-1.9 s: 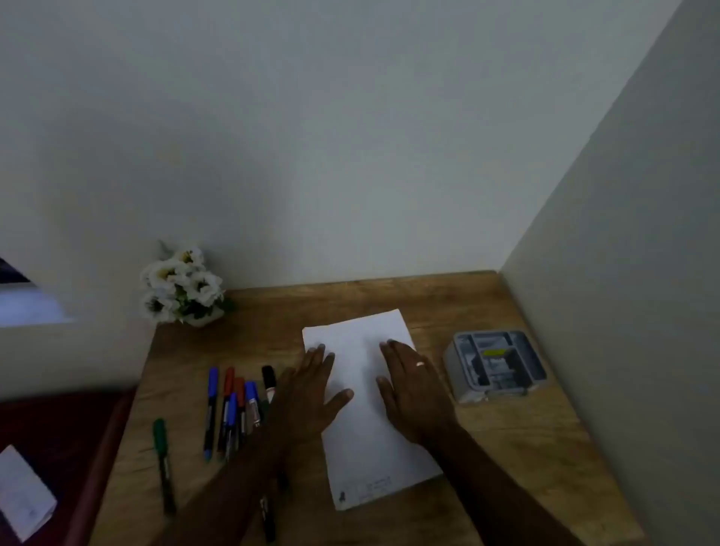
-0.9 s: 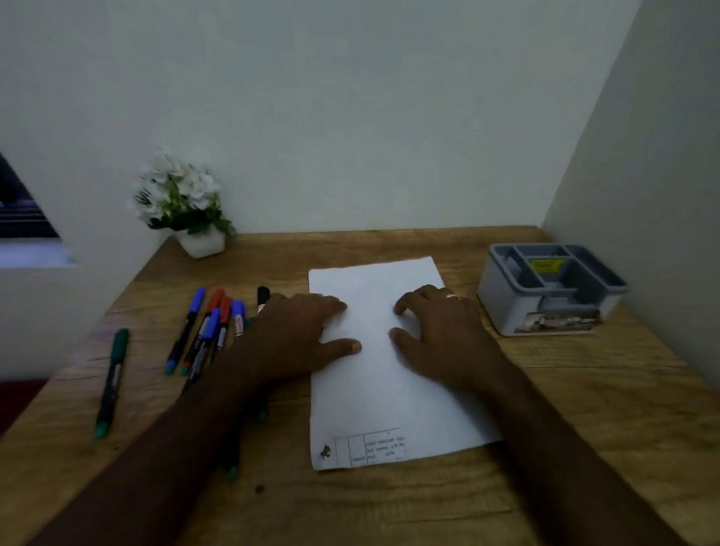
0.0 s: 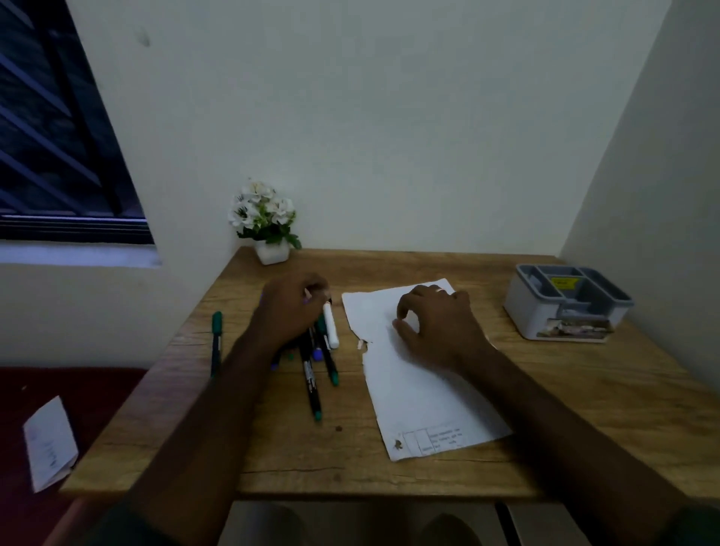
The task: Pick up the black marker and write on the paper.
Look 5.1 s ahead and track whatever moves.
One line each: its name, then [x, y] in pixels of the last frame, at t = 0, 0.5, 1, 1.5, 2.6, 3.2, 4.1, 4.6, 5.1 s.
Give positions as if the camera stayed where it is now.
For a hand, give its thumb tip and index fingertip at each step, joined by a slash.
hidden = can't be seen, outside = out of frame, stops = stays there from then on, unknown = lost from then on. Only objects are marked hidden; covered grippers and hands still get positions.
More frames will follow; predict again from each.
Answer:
white sheet of paper: [419, 369] [429, 333] stops
black marker with white barrel: [330, 322] [330, 322] [330, 316] [347, 286] [421, 264] [429, 314] [402, 304] stops
black marker cap: [324, 295] [324, 295] [325, 298] [321, 282] hidden [348, 304] [344, 310] stops
left hand: [325, 293]/[330, 291] [318, 302]/[314, 303] [315, 295]/[338, 296] [332, 283]/[337, 280] [366, 288]/[391, 276] [365, 312]/[363, 302] [364, 311]/[353, 292] stops
right hand: [394, 319]/[399, 317] [323, 314]/[330, 313] [325, 307]/[331, 305] [356, 278]/[358, 281] [398, 248]/[405, 262] [400, 292]/[400, 314] [378, 305]/[385, 311] [369, 306]/[381, 315] [372, 303]/[382, 317]

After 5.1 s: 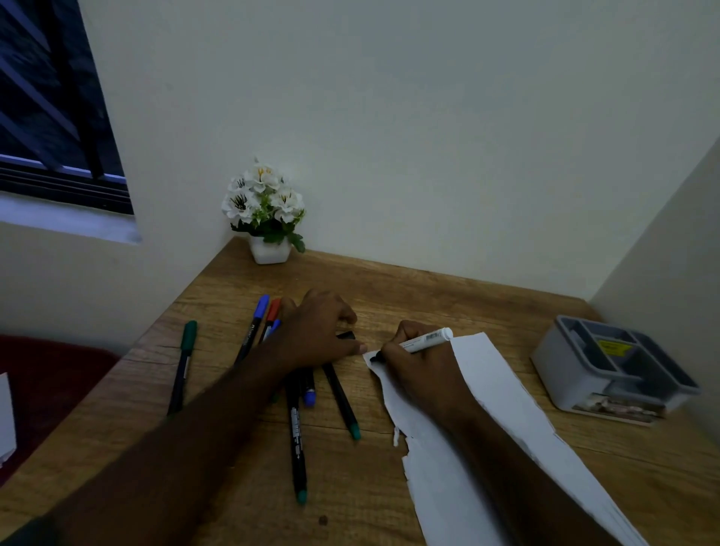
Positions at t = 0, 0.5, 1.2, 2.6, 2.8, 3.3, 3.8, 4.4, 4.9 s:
right hand: [382, 341]/[393, 360] [385, 342]/[396, 354] [382, 342]/[392, 363] [391, 337]/[401, 350] [395, 341]/[404, 349] [396, 342]/[413, 357] [397, 344]/[414, 358] [398, 342]/[415, 357] [401, 341]/[420, 356]

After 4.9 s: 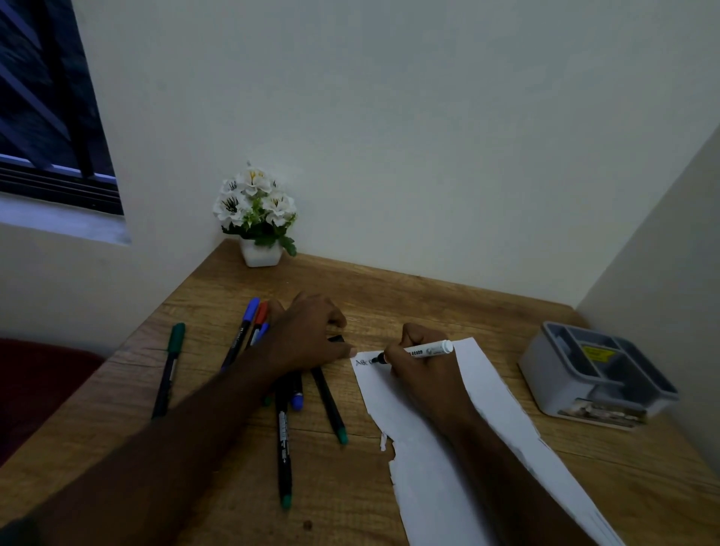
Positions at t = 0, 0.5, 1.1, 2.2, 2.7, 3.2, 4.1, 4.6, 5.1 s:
black marker with white barrel: [415, 352] [417, 351] [421, 352] [425, 342] [433, 336] [425, 337] [422, 330] [436, 307] [413, 291]
black marker cap: [335, 339] [336, 339] [336, 339] [333, 342] [359, 317] [372, 331] [383, 332] [394, 321] [441, 320]
left hand: [358, 346]/[346, 321] [359, 347]/[346, 322] [359, 347]/[347, 322] [345, 351]/[337, 338] [359, 320]/[377, 311] [369, 333]/[388, 328] [375, 334]/[379, 339] [380, 324]/[383, 322] [397, 326]/[397, 324]
right hand: [389, 346]/[408, 361] [391, 343]/[409, 358] [394, 345]/[415, 359] [401, 337]/[405, 344] [406, 324]/[408, 339] [399, 332]/[402, 339] [400, 323]/[410, 339] [408, 312]/[397, 304] [431, 312]/[424, 305]

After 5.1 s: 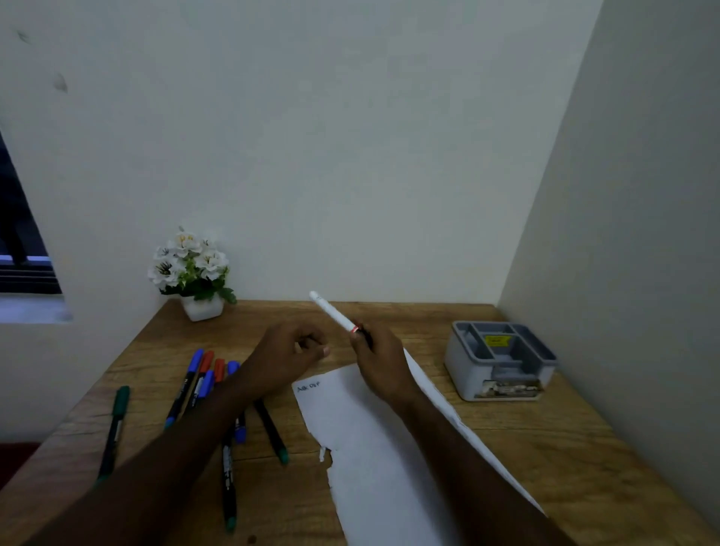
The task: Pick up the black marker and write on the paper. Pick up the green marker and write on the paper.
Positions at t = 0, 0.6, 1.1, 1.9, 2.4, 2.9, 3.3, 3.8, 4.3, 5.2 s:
black marker with white barrel: [339, 316] [542, 312] [561, 342] [556, 353] stops
black marker cap: [364, 337] [589, 294] [577, 331] [566, 339] stops
green marker with black barrel: [269, 426] [269, 426] [269, 426] [269, 426] [266, 376] [336, 362] [346, 359] [360, 356] [356, 360] [353, 361]
green marker cap: hidden [257, 390] [257, 390] [262, 378] [265, 370] [322, 355] [312, 351] [316, 373] stops
left hand: [326, 349]/[326, 347] [441, 339]/[440, 342] [459, 342]/[463, 344] [289, 357]/[289, 361] [261, 360]/[265, 348] [329, 359]/[338, 356] [311, 348]/[315, 345] [323, 374]/[319, 361] [319, 369]/[318, 354] [320, 369]/[319, 355]
right hand: [355, 331]/[350, 327] [560, 287]/[578, 289] [551, 332]/[566, 330] [296, 385]/[302, 386] [274, 375]/[273, 365] [339, 360]/[341, 369] [382, 342]/[359, 326] [347, 332]/[343, 354] [333, 370]/[338, 380] [330, 366]/[342, 378]

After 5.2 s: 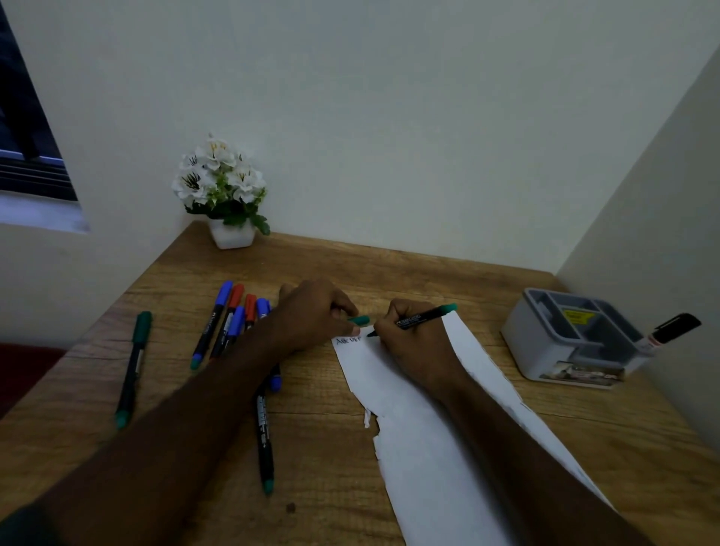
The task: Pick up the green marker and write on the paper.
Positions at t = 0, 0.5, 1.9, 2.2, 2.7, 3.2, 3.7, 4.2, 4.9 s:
green marker with black barrel: [415, 320] [416, 320] [421, 318] [419, 318] [421, 318] [421, 317] [425, 316] [426, 315] [449, 308]
green marker cap: [358, 321] [358, 320] [358, 321] [358, 321] [358, 320] [357, 321] [357, 320] [357, 320] [367, 305]
left hand: [364, 321]/[362, 305] [362, 319]/[361, 304] [363, 322]/[361, 304] [362, 321]/[360, 303] [362, 321]/[360, 303] [361, 321]/[359, 304] [361, 322]/[358, 304] [361, 323]/[358, 304] [364, 300]/[368, 297]
right hand: [377, 320]/[389, 335] [379, 321]/[392, 336] [384, 319]/[398, 335] [384, 318]/[398, 332] [385, 318]/[399, 332] [386, 318]/[397, 332] [389, 317]/[402, 331] [391, 317]/[406, 329] [412, 302]/[413, 310]

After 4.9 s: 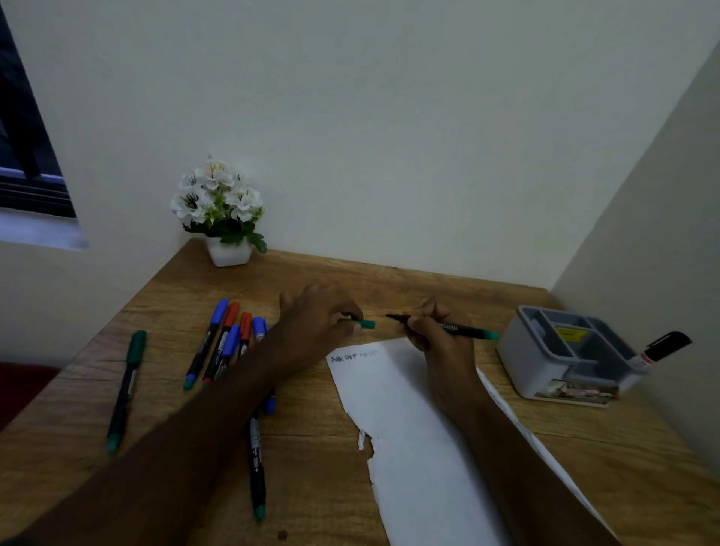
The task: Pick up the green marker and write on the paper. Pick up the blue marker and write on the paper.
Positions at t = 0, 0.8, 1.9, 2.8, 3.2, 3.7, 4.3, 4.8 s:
green marker with black barrel: [443, 326] [431, 327] [497, 240] [670, 338] [664, 346] [655, 357] stops
green marker cap: [362, 323] [377, 321] [512, 278] [678, 333] [678, 340] [678, 348] stops
blue marker: [263, 362] [263, 362] [263, 362] [263, 362] [263, 362] [263, 362] [266, 357] [318, 314]
left hand: [360, 318]/[364, 315] [377, 318]/[384, 317] [443, 292]/[435, 314] [578, 318]/[564, 329] [542, 313]/[530, 328] [309, 314]/[295, 330] [243, 331]/[242, 339] [302, 298]/[309, 290]
right hand: [407, 320]/[408, 328] [395, 317]/[403, 330] [498, 275]/[499, 260] [633, 342]/[650, 338] [597, 321]/[611, 318] [325, 343]/[338, 348] [260, 360]/[277, 351] [331, 325]/[322, 327]

